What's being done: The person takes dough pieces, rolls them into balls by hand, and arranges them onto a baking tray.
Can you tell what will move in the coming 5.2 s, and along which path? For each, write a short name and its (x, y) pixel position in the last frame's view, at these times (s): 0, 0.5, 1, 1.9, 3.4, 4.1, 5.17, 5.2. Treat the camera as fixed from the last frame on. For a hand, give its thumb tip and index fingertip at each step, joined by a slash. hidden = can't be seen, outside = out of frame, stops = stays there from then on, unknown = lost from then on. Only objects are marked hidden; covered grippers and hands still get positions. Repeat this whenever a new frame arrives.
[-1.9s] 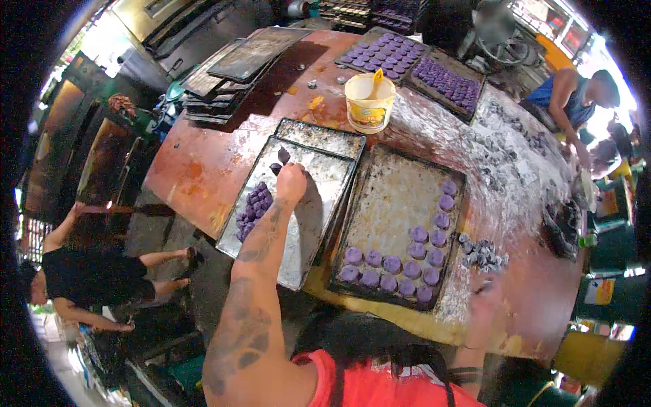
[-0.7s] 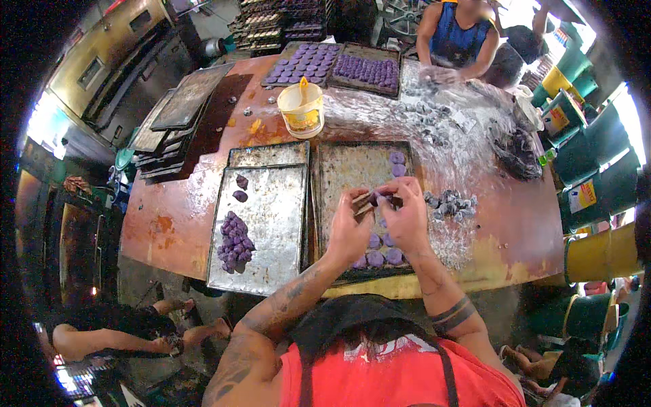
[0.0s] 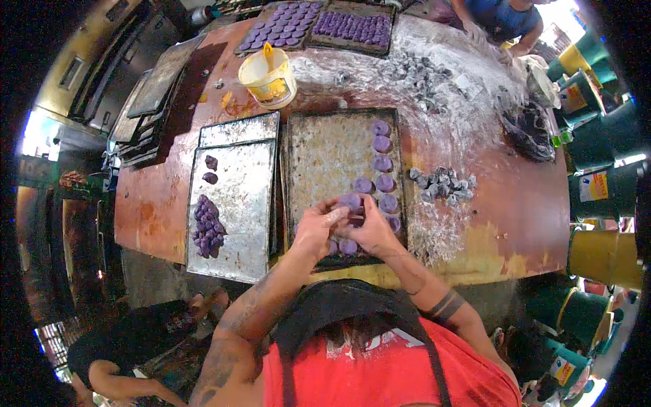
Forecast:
purple dough piece: (350, 202) (354, 183) (358, 165) stops
purple dough piece: (210, 178) (210, 178) (210, 178) (270, 198) (322, 188) (347, 176) (355, 148) (355, 148)
purple dough piece: hidden hidden hidden hidden (233, 218) (233, 218) (269, 196) (275, 197)
flour-coated filling lump: hidden hidden (428, 185) (314, 206) hidden hidden hidden hidden
left hand: (348, 210)/(349, 202) (319, 217)/(307, 198) (216, 187)/(207, 181) (270, 203)/(266, 198) (316, 187)/(316, 174) (339, 194)/(337, 177) (274, 203)/(271, 195) (284, 201)/(280, 191)
right hand: (343, 221)/(350, 200) (356, 183)/(355, 164) (431, 181)/(430, 172) (303, 211)/(307, 201) (328, 203)/(322, 186) (344, 180)/(349, 176) (369, 199)/(367, 182) (348, 203)/(344, 186)

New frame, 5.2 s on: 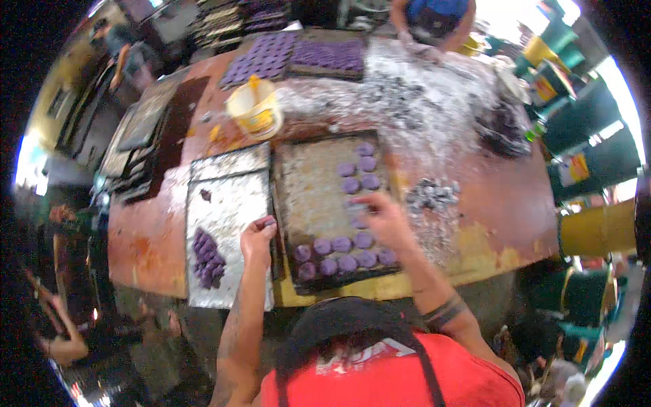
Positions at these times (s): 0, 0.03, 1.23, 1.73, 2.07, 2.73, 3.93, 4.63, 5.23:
purple dough piece: (267, 222) (274, 222) (340, 217) (335, 189) (339, 153) stops
purple dough piece: (205, 195) (205, 195) (205, 195) (205, 195) (205, 195) (219, 195) (287, 244) (306, 207) (331, 211)
left hand: (271, 230)/(267, 222) (281, 226)/(276, 218) (343, 218)/(337, 204) (335, 209)/(327, 189) (321, 222)/(316, 203) (226, 199)/(221, 196) (284, 236)/(286, 228) (304, 203)/(303, 192) (329, 223)/(321, 202)
right hand: (363, 215)/(359, 200) (344, 221)/(338, 205) (334, 224)/(331, 202) (337, 196)/(337, 185) (335, 163)/(337, 145) (413, 197)/(412, 189) (291, 245)/(280, 231) (315, 221)/(312, 202) (334, 213)/(334, 200)

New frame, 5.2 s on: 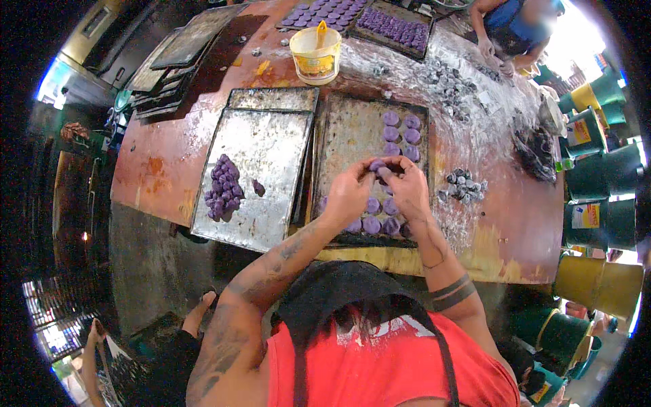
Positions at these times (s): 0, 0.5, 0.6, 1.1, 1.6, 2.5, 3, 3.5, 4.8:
purple dough piece: (378, 168) (373, 179) stops
purple dough piece: (258, 187) (258, 187) (258, 187) (341, 171) (371, 170) (389, 190) (378, 166) (371, 153) (371, 153)
left hand: (372, 179)/(369, 157) (344, 207)/(346, 197) (316, 196)/(313, 190) (341, 180)/(339, 171) (370, 170)/(370, 160) (377, 193)/(384, 192) (357, 202)/(348, 168) (289, 205)/(287, 201) (360, 162)/(359, 149)
right hand: (380, 171)/(382, 160) (376, 196)/(373, 180) (424, 184)/(423, 168) (374, 184)/(373, 172) (374, 173)/(375, 162) (370, 203)/(373, 187) (379, 170)/(380, 157) (448, 173)/(452, 163) (378, 162)/(379, 150)

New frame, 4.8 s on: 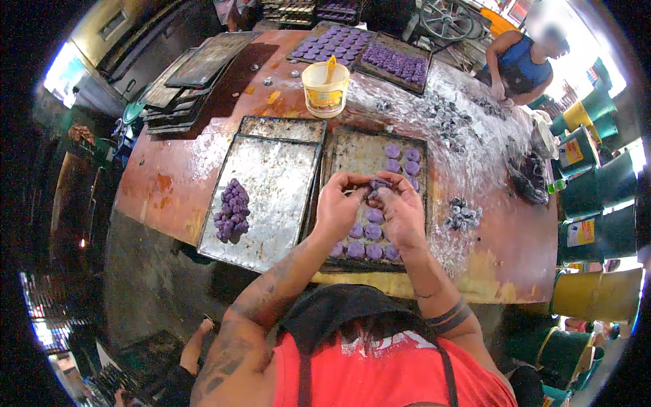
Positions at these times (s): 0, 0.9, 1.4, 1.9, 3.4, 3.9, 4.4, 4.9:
purple dough piece: (377, 184) (370, 199) hidden hidden hidden hidden hidden hidden
purple dough piece: hidden hidden hidden (226, 213) (344, 180) (385, 195) (381, 157) (375, 162)
left hand: (365, 191)/(364, 179) (368, 217)/(361, 193) (343, 241)/(342, 232) (235, 221)/(229, 215) (347, 176)/(349, 171) (373, 204)/(373, 200) (336, 205)/(329, 185) (237, 217)/(233, 216)
right hand: (382, 191)/(383, 180) (371, 203)/(372, 195) (388, 186)/(384, 180) (461, 208)/(456, 210) (359, 192)/(357, 178) (368, 212)/(372, 198) (376, 170)/(379, 154) (457, 209)/(463, 201)

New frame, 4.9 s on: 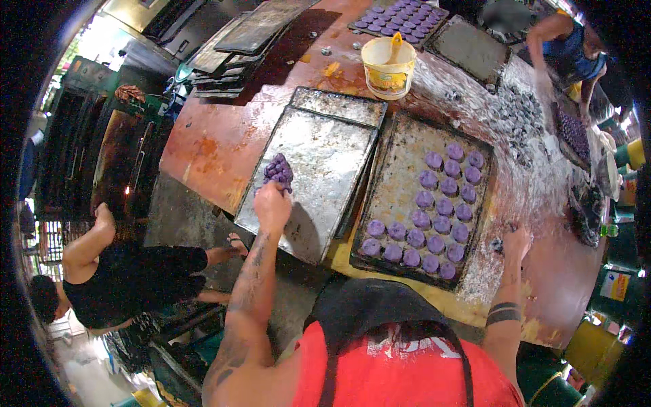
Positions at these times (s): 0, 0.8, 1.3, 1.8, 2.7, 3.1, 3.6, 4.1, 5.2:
purple dough piece: (277, 186) (384, 204) (417, 187) (427, 208) (405, 212) stops
purple dough piece: hidden hidden hidden hidden hidden (329, 190) (406, 207) (422, 203) (386, 209)
flour-coated filling lump: hidden hidden hidden hidden hidden (490, 221) (421, 206) hidden hidden
left hand: (283, 192)/(278, 190) (386, 205)/(389, 191) (411, 199)/(410, 185) (427, 213)/(433, 202) (343, 213)/(343, 205) (335, 193)/(338, 186) (404, 205)/(408, 195) (416, 214)/(419, 199) (351, 209)/(344, 192)
right hand: (511, 230)/(520, 222) (392, 211)/(391, 196) (428, 195)/(429, 184) (409, 213)/(418, 197) (454, 218)/(458, 199) (483, 225)/(485, 216) (413, 212)/(421, 188) (428, 200)/(433, 188) (391, 215)/(391, 199)

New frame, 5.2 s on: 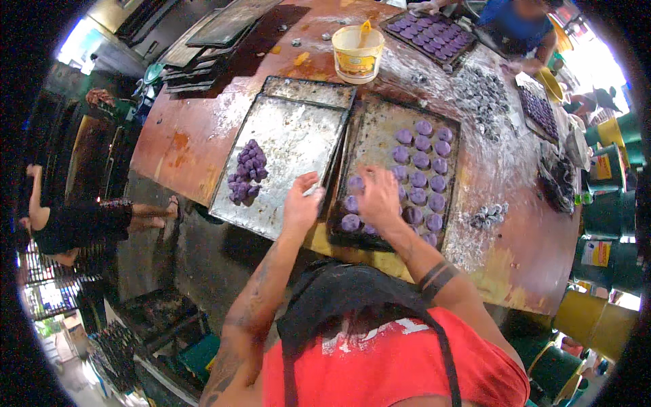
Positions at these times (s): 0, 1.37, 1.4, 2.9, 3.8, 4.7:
purple dough piece: hidden (338, 164) (339, 164) (394, 197) (377, 169) hidden
flour-coated filling lump: hidden (378, 177) (364, 178) hidden hidden hidden
left hand: (321, 188)/(313, 173) (339, 167)/(338, 155) (340, 171)/(337, 156) (388, 205)/(390, 202) (330, 214)/(329, 205) (357, 171)/(359, 161)
right hand: (361, 191)/(359, 176) (375, 183)/(379, 170) (366, 181)/(370, 167) (377, 209)/(382, 187) (458, 199)/(457, 186) (371, 174)/(368, 155)

